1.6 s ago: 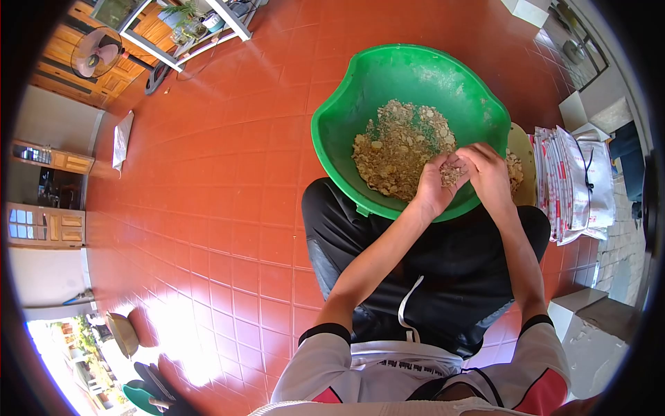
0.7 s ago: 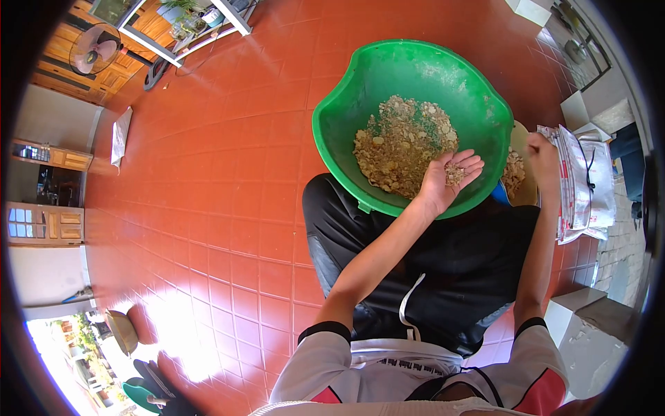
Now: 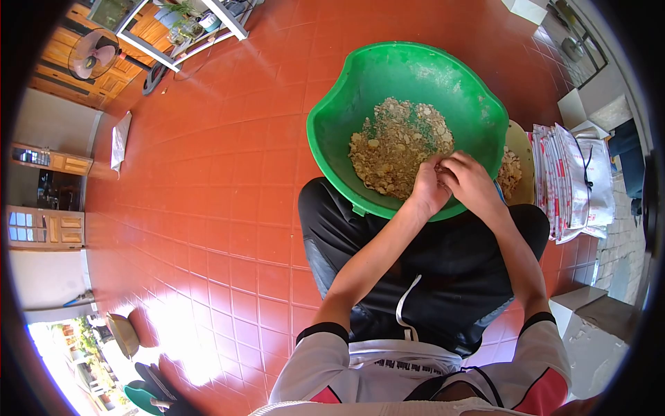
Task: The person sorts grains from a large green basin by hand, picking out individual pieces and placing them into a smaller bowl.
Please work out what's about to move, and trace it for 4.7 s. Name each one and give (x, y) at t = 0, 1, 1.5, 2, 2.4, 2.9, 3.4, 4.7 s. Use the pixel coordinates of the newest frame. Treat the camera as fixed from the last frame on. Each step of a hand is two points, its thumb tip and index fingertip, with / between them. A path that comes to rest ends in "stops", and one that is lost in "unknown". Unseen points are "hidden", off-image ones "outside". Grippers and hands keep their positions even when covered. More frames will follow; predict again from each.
left hand: (437, 156)/(453, 154) (438, 154)/(459, 150) (439, 157)/(456, 154) (445, 157)/(456, 153) (450, 162)/(457, 164) (416, 152)/(405, 127) (411, 170)/(388, 152) (417, 141)/(434, 139)
right hand: (443, 176)/(445, 166) (443, 182)/(447, 167) (448, 171)/(450, 166) (456, 160)/(454, 155) (460, 161)/(461, 152) (464, 169)/(465, 162) (460, 177)/(460, 165) (445, 167)/(446, 151)

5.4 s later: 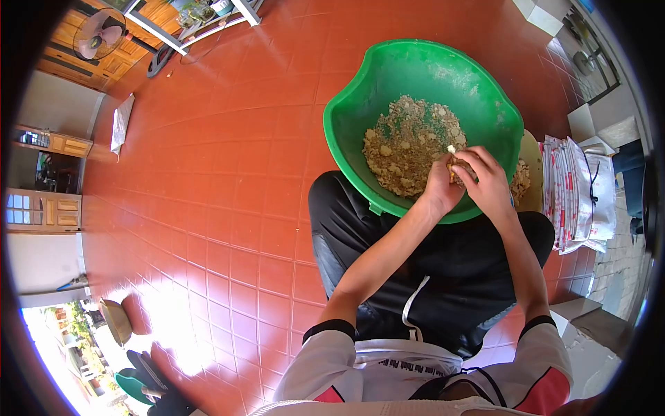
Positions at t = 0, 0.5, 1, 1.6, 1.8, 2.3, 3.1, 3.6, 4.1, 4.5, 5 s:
handful of mixed grains: (457, 171) (462, 174) (463, 174) (463, 175) (459, 178) (458, 180) (460, 180) (459, 178) (442, 169) (443, 165) (438, 171)
left hand: (448, 152)/(463, 151) (454, 156)/(470, 155) (456, 155)/(472, 157) (453, 159)/(470, 159) (452, 162)/(472, 160) (451, 163)/(468, 162) (452, 163)/(468, 162) (451, 161)/(470, 159) (439, 152)/(457, 150) (440, 151)/(455, 147) (431, 152)/(447, 148)
right hand: (458, 168)/(461, 159) (494, 153)/(496, 150) unknown

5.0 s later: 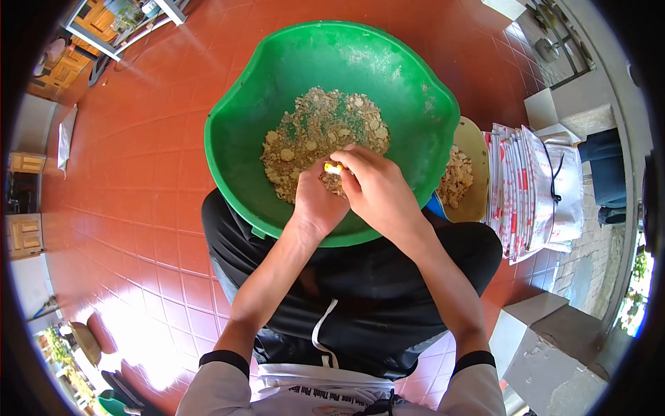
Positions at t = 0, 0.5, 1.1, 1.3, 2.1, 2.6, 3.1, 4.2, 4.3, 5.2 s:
handful of mixed grains: (334, 180) (345, 174) (342, 179) (343, 179) (346, 179) (346, 179) (350, 177) (352, 180) (352, 179) (357, 178)
pale grain chunk: (334, 168) (475, 149) hidden hidden hidden hidden hidden hidden hidden hidden
yellow and white grain piece: hidden hidden (342, 165) (352, 159) (351, 152) (347, 157) (406, 122) hidden hidden hidden
left hand: (324, 158)/(345, 150) (334, 155)/(359, 148) (333, 156)/(352, 148) (335, 155)/(353, 148) (336, 153)/(356, 148) (336, 155)/(355, 151) (343, 153)/(364, 148) (343, 155)/(363, 152) (344, 155)/(364, 151) (349, 154)/(375, 151)
right hand: (346, 172)/(339, 160) (480, 148)/(477, 141) (351, 171)/(355, 160) (355, 167)/(364, 160) (356, 155)/(354, 142) (349, 162)/(353, 153) (405, 130)/(409, 123) (372, 159)/(373, 156) (373, 157)/(373, 152) (398, 146)/(396, 140)

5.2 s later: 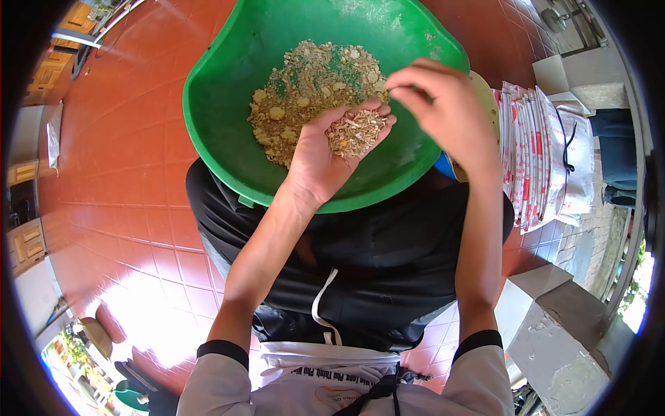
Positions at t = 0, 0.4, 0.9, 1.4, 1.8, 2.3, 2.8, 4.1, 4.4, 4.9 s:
small white flake: hidden (360, 109) (459, 91) hidden hidden hidden hidden hidden hidden hidden
left hand: (345, 105)/(376, 102) (343, 105)/(368, 103) (344, 108)/(372, 106) (336, 105)/(368, 98) (327, 104)/(351, 96) (329, 101)/(357, 93) (332, 98)/(366, 92) (339, 105)/(366, 101) (338, 104)/(368, 100) (331, 99)/(369, 99)
right hand: (404, 94)/(401, 88) (374, 107)/(375, 106) (469, 90)/(472, 93) (391, 110)/(390, 102) (359, 114)/(359, 106) (359, 118)/(359, 115) (381, 106)/(379, 100) (351, 123)/(359, 118) (362, 112)/(365, 108) (356, 122)/(353, 118)

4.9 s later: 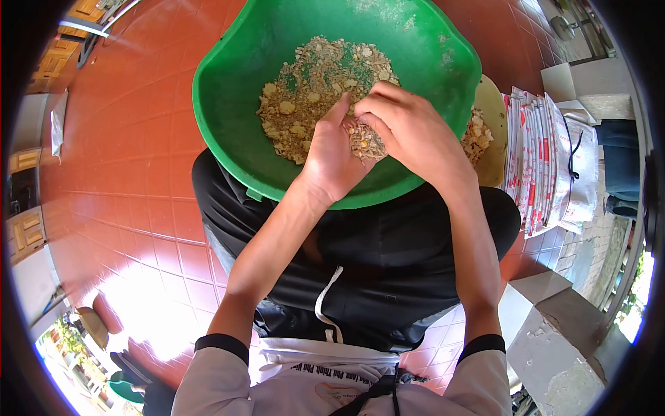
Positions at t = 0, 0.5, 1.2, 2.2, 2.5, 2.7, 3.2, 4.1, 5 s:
handful of mixed grains: (365, 138) (357, 144) (367, 131) (346, 132) (355, 128) (357, 125) (355, 121) (360, 124) (346, 120)
left hand: (346, 95)/(384, 97) (347, 98)/(394, 104) (345, 101)/(392, 102) (333, 102)/(368, 89) (333, 100)/(357, 92) (335, 99)/(364, 89) (338, 103)/(371, 94) (343, 102)/(378, 95) (338, 95)/(378, 82)
right hand: (371, 119)/(368, 114) (357, 138)/(353, 129) (480, 105)/(479, 103) (355, 128)/(356, 123) (364, 115)/(357, 104) (371, 109)/(360, 92) (486, 116)/(484, 106) (456, 85)/(455, 77) (356, 127)/(352, 117)

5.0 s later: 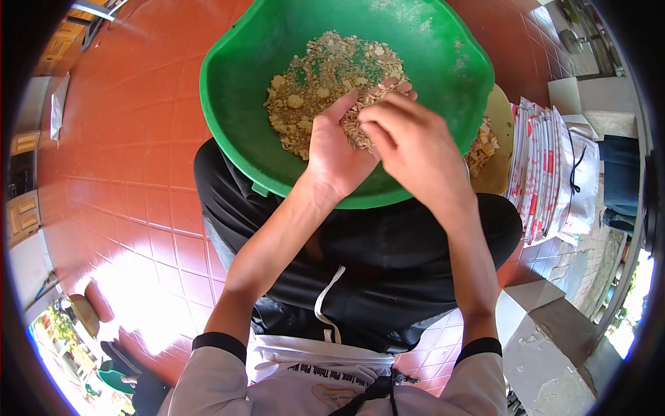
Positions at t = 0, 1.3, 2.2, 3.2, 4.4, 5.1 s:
handful of mixed grains: (362, 120) (369, 125) (377, 124) (375, 129) (363, 116) (363, 114)
left hand: (355, 93)/(397, 83) (354, 95)/(384, 88) (366, 99)/(403, 95) (365, 99)/(389, 95) (346, 98)/(386, 82) (344, 95)/(383, 76)
right hand: (373, 127)/(370, 117) (392, 107)/(394, 102) (490, 82)/(488, 74) (397, 110)/(399, 106) (389, 121)/(393, 111) (401, 113)/(398, 105)

